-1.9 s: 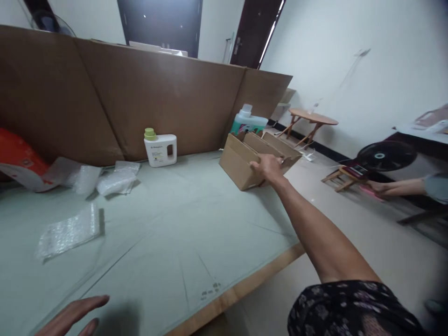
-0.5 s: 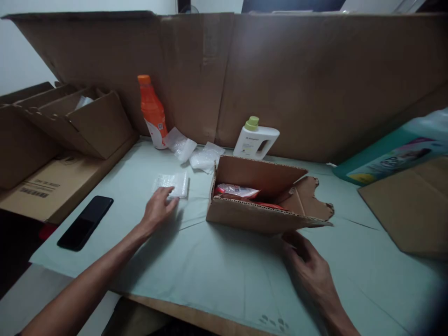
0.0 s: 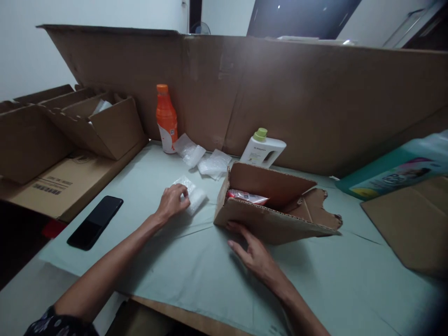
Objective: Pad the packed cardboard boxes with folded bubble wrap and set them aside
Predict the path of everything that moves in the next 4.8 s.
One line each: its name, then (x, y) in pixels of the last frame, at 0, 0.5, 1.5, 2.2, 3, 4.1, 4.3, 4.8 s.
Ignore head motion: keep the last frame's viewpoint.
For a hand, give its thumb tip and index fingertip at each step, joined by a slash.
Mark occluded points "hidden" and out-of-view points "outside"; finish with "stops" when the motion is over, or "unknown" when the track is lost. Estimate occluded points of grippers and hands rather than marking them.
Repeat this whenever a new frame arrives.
bubble wrap strip: (189, 194) (206, 228) (206, 228) (206, 228) (206, 228) (214, 258) (220, 257) (219, 261)
long bubble wrap strip: (189, 150) (191, 149) (190, 220) (205, 279) (206, 271) (214, 258) (219, 257) (219, 261)
left hand: (186, 201)/(189, 202) (198, 163)/(195, 157) (173, 201)/(180, 191) (151, 238)/(159, 217) (167, 220)/(161, 224) (181, 231)/(183, 211) (197, 276)/(211, 249) (183, 244)/(183, 230)
right hand: (230, 242)/(225, 224) (242, 241)/(236, 238) (198, 224)/(190, 209) (268, 319)/(250, 311) (236, 266)/(242, 275) (253, 254)/(251, 239) (220, 266)/(214, 248) (259, 256)/(264, 250)

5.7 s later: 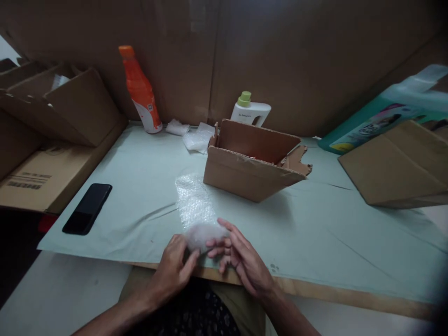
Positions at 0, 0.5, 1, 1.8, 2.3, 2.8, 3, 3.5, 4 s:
cardboard box with red snack packets: (253, 162) (253, 162) (253, 162) (253, 162) (257, 166) (254, 159) (255, 156) (248, 168) (238, 151)
bubble wrap strip: (197, 215) (195, 218) (198, 209) (262, 207) (304, 147) (280, 155) (272, 158) (267, 163) (246, 142)
long bubble wrap strip: (197, 215) (195, 217) (197, 208) (262, 207) (304, 146) (280, 155) (272, 158) (267, 163) (246, 142)
left hand: (192, 253)/(195, 228) (192, 245)/(191, 219) (184, 224)/(180, 210) (221, 199)/(213, 164) (220, 179)/(232, 180) (223, 173)/(235, 172) (218, 169)/(208, 134) (217, 177)/(212, 163) (200, 166)/(189, 140)
right hand: (231, 234)/(219, 225) (207, 239)/(199, 236) (207, 231)/(200, 222) (274, 218)/(272, 207) (313, 149)/(313, 145) (254, 156)/(263, 153) (331, 151)/(324, 149) (257, 188)/(256, 181) (250, 175)/(255, 145)

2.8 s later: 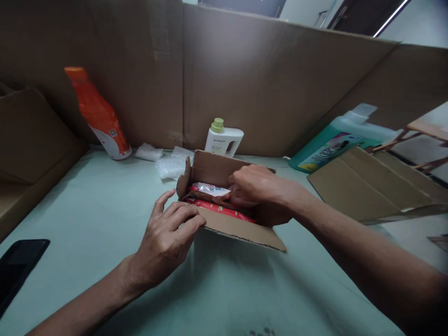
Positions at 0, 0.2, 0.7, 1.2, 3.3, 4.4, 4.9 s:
cardboard box with red snack packets: (227, 201) (228, 200) (222, 206) (205, 202) outside stops
cardboard box with white and purple packs: (367, 187) (367, 187) (367, 187) (367, 187) (367, 187) hidden (216, 199)
bubble wrap strip: (255, 193) (247, 194) (243, 198) (216, 184) hidden hidden hidden
long bubble wrap strip: (255, 193) (247, 194) (243, 198) (216, 184) hidden hidden hidden
wide bubble wrap sheet: (170, 167) (170, 167) (170, 167) hidden (167, 165) (162, 209) (102, 280)
left hand: (192, 222)/(206, 221) (187, 213)/(169, 176) (186, 224)/(183, 199) (153, 230)/(147, 182) (45, 242)/(0, 217) (161, 213)/(159, 207) (90, 265)/(99, 257)
right hand: (228, 189)/(238, 188) (304, 192)/(296, 186) (234, 232)/(234, 218) (224, 227)/(226, 186) (180, 176)/(176, 164) unknown

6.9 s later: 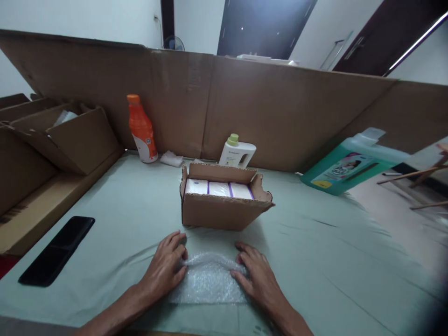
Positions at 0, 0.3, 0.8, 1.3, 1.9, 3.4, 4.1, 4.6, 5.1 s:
cardboard box with white and purple packs: (222, 198) (222, 198) (222, 198) (222, 198) (222, 198) (222, 198) (222, 198) (239, 196) (195, 176)
wide bubble wrap sheet: (210, 278) (208, 269) (203, 263) (212, 255) (204, 262) (229, 170) (223, 188) (235, 184) (186, 164)
left hand: (179, 265)/(184, 261) (182, 253)/(185, 230) (188, 266)/(198, 263) (175, 249)/(184, 245) (177, 291)/(193, 279) (192, 165)/(200, 164) (182, 187)/(189, 167) (212, 207)/(199, 176) (149, 201)/(122, 169)
right hand: (235, 269)/(237, 267) (238, 269)/(236, 255) (218, 277)/(205, 263) (240, 259)/(234, 255) (234, 303)/(224, 288) (263, 173)/(266, 170) (278, 190)/(280, 183) (255, 211)/(257, 206) (214, 191)/(217, 182)

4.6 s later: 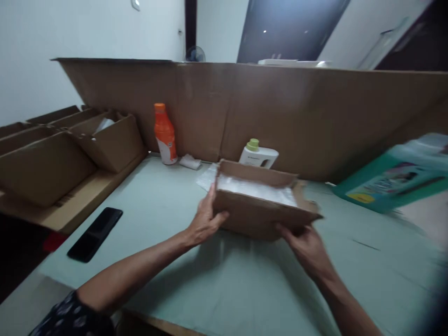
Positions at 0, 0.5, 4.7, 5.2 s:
cardboard box with white and purple packs: (259, 203) (212, 179) (62, 174) (62, 174)
wide bubble wrap sheet: (255, 190) (213, 168) hidden outside
left hand: (230, 212)/(218, 180) (174, 200)/(153, 169) unknown
right hand: (277, 221)/(279, 215) (233, 196)/(236, 187) (148, 193)/(149, 198) (118, 168)/(120, 172)

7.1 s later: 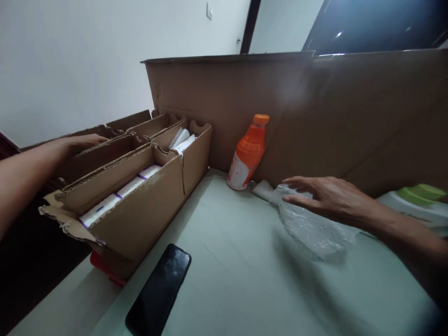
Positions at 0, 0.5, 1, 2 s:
folded bubble wrap pad: hidden hidden (115, 65) (380, 244)
right hand: (285, 194)/(283, 184) (285, 204)/(280, 203) (251, 163)/(256, 106) (304, 153)/(315, 107)

